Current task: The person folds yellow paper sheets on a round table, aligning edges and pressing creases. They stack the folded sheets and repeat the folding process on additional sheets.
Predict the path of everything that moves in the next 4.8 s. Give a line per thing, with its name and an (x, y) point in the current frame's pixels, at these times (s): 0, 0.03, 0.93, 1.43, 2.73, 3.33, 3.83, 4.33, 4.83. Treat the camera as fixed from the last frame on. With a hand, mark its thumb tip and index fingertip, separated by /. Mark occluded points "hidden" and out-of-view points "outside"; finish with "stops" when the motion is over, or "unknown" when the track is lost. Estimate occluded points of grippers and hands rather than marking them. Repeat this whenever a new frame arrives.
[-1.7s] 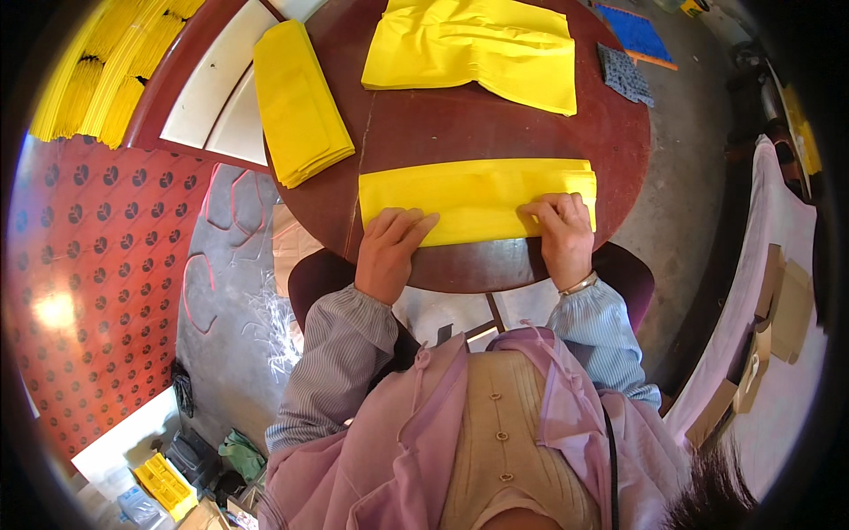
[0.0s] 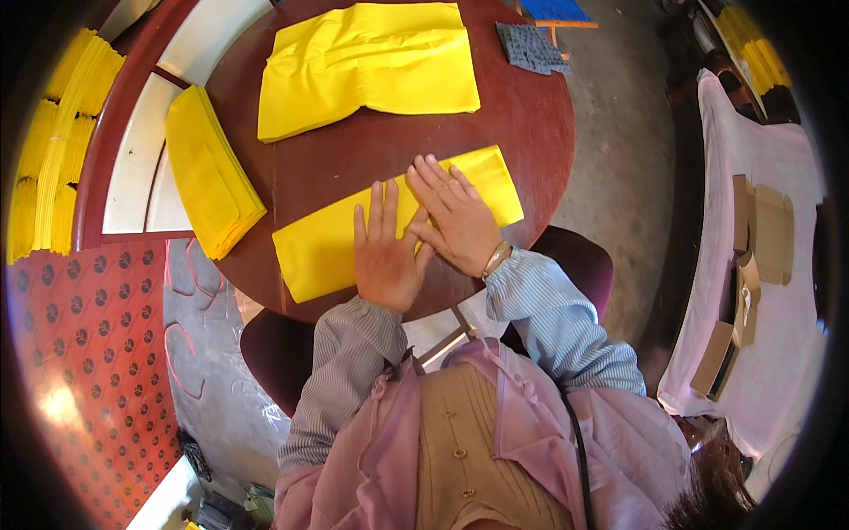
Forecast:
folded yellow paper strip: (401, 221) (400, 222) (394, 223) (398, 222) (391, 211) (411, 268) (419, 300) (213, 259) (216, 167)
left hand: (426, 241)/(420, 202) (426, 241)/(420, 201) (449, 218)/(413, 166) (358, 233)/(309, 203) (374, 221)/(335, 186) (367, 271)/(349, 227) (378, 308)/(383, 286) (163, 259)/(163, 222) (188, 135)/(197, 128)
right hand: (411, 222)/(412, 168) (412, 221)/(412, 168) (452, 197)/(451, 153) (469, 191)/(469, 148) (458, 184)/(461, 142) (497, 269)/(507, 250) (510, 299)/(506, 280) (338, 304)/(336, 283) (246, 211)/(249, 201)

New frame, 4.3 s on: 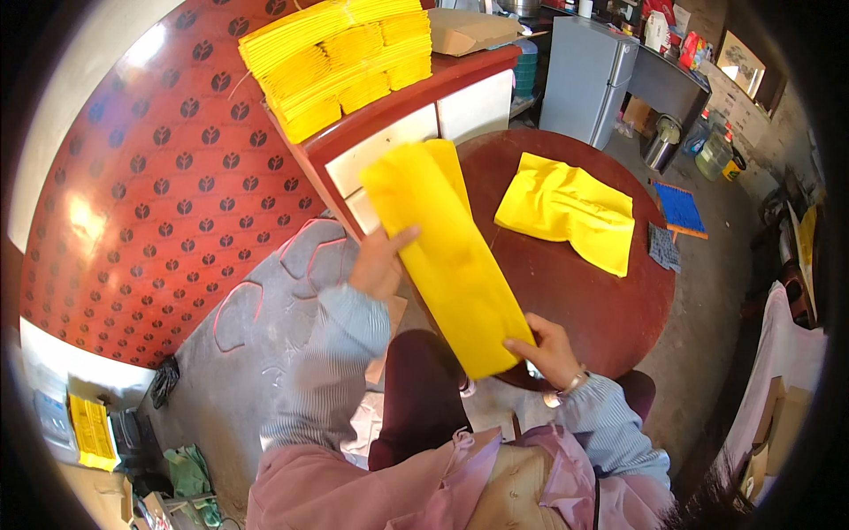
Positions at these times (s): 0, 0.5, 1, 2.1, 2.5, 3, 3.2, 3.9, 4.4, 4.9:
folded yellow paper strip: (448, 258) (440, 208) (440, 207) (451, 200) (443, 217) (454, 197) stops
left hand: (415, 227)/(420, 208) (429, 170)/(430, 169) (428, 167)/(428, 166) unknown
right hand: (506, 343)/(508, 331) (453, 252)/(452, 247) (458, 246)/(455, 246) (447, 265)/(448, 243) (436, 300)/(434, 265) (495, 294)/(490, 289) (470, 309)/(469, 312) (453, 310)/(454, 315) (447, 315)/(448, 316) (446, 319)/(443, 315)

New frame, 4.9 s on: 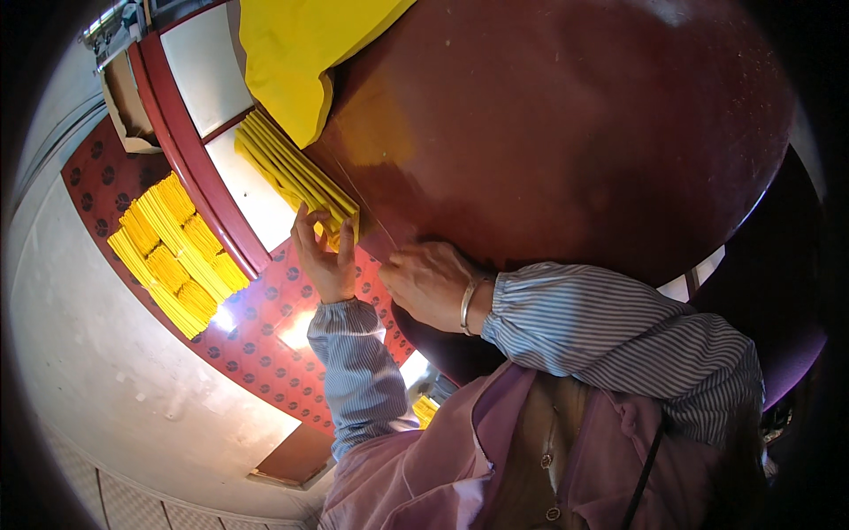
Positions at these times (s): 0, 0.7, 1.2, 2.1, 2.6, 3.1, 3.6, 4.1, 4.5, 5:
pile of wide yellow paper sheets: (305, 40) (305, 40) (305, 40) (305, 40) (305, 40) (305, 40) (305, 40) (305, 40) (305, 40) outside
left hand: (346, 222)/(307, 201) (333, 232)/(342, 204) (334, 233)/(327, 200) (326, 233)/(331, 203) (351, 216)/(330, 207) (339, 230)/(344, 204) (340, 229)/(343, 200) (352, 224)/(318, 204) (399, 188)/(373, 164) outside
right hand: (399, 291)/(397, 285) (397, 291)/(401, 284) (398, 294)/(397, 287) (397, 292)/(401, 285) (399, 294)/(400, 287) (400, 294)/(399, 286) (400, 294)/(397, 286) (401, 141)/(436, 135) unknown

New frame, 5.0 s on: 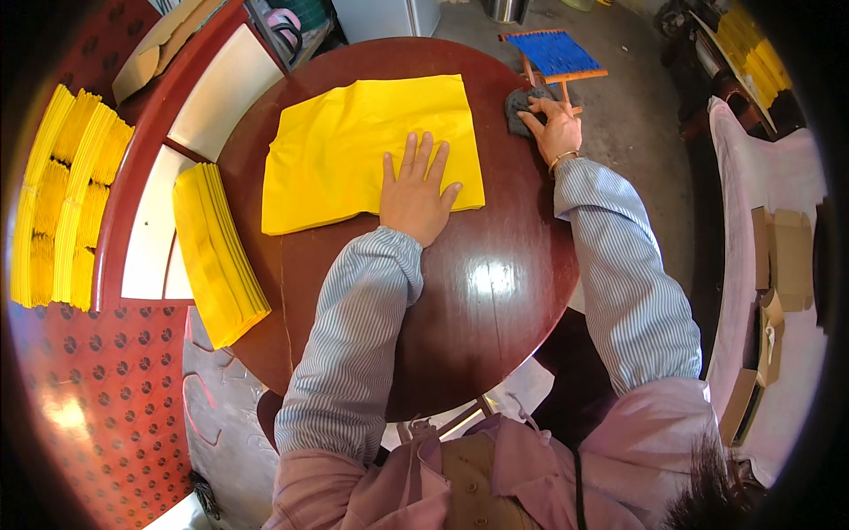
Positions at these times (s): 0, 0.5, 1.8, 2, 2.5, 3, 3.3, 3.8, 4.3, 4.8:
pile of wide yellow paper sheets: (373, 150) (405, 228) (406, 255) (406, 255) (404, 250) stops
grey patterned cloth: (529, 110) (529, 115) (532, 129) stops
left hand: (456, 184)/(444, 143) (456, 326)/(469, 277) (446, 360)/(457, 351) (452, 360)/(456, 350) (453, 345)/(450, 339) stops
right hand: (519, 113)/(527, 103) (539, 117)/(542, 100) (487, 363)/(483, 356) (485, 358)/(485, 351) (485, 356)/(485, 349) stops

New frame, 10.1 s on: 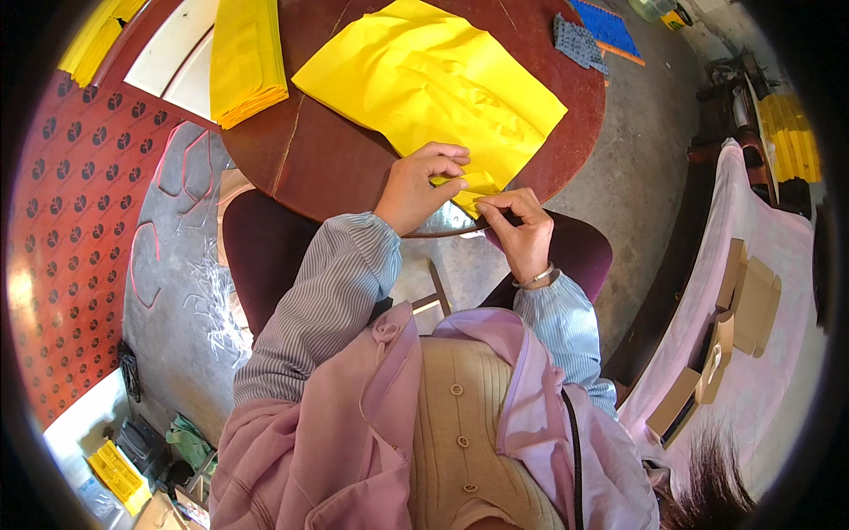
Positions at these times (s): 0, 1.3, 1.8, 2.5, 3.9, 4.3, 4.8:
right hand: (482, 209)/(488, 201) (480, 205)/(486, 196) (579, 70)/(587, 59) (585, 87)/(588, 84) (484, 208)/(489, 195) stops

